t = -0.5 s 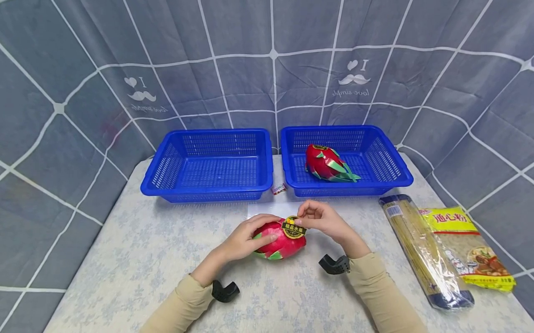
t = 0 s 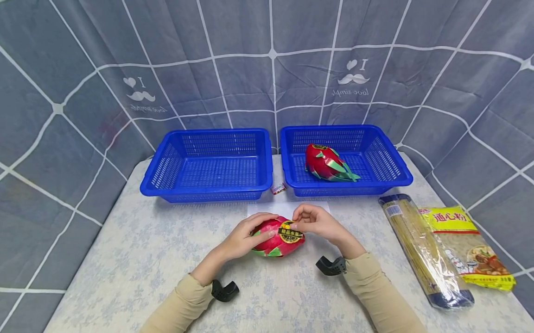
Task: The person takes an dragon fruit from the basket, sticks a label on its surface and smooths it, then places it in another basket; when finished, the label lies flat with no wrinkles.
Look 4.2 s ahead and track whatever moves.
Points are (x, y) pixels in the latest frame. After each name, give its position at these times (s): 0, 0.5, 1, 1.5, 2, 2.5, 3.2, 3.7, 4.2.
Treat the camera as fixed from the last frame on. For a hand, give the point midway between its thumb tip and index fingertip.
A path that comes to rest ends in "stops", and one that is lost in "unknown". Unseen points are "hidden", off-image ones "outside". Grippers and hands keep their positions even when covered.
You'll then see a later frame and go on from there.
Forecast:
right hand: (290, 225) (289, 225) (278, 231) (278, 231) (281, 235) (278, 236) (282, 229) (287, 228) (281, 231)

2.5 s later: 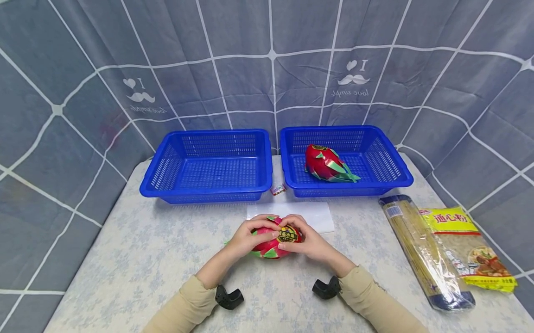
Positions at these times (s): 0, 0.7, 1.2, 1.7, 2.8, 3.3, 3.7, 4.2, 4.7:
right hand: (277, 238) (281, 230) (286, 229) (280, 232) (283, 226) (284, 227) (281, 227) (280, 234) (280, 233)

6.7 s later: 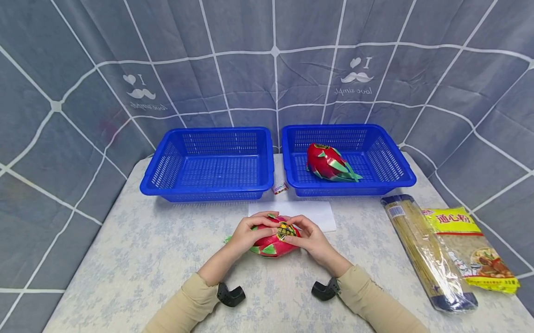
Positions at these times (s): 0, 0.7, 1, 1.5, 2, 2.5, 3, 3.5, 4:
pink dragon fruit with green tips: (275, 236) (274, 236) (274, 235) (273, 236) (275, 238) (276, 239) (319, 209) (367, 150) (366, 162)
round black and yellow label: (286, 231) (286, 230) (285, 229) (285, 231) (287, 236) (290, 237) (344, 205) (381, 153) (373, 161)
left hand: (275, 229) (274, 231) (274, 230) (274, 229) (275, 236) (277, 234) (266, 198) (293, 192) (294, 195)
right hand: (283, 232) (284, 235) (281, 233) (281, 232) (282, 238) (283, 232) (338, 199) (379, 147) (372, 156)

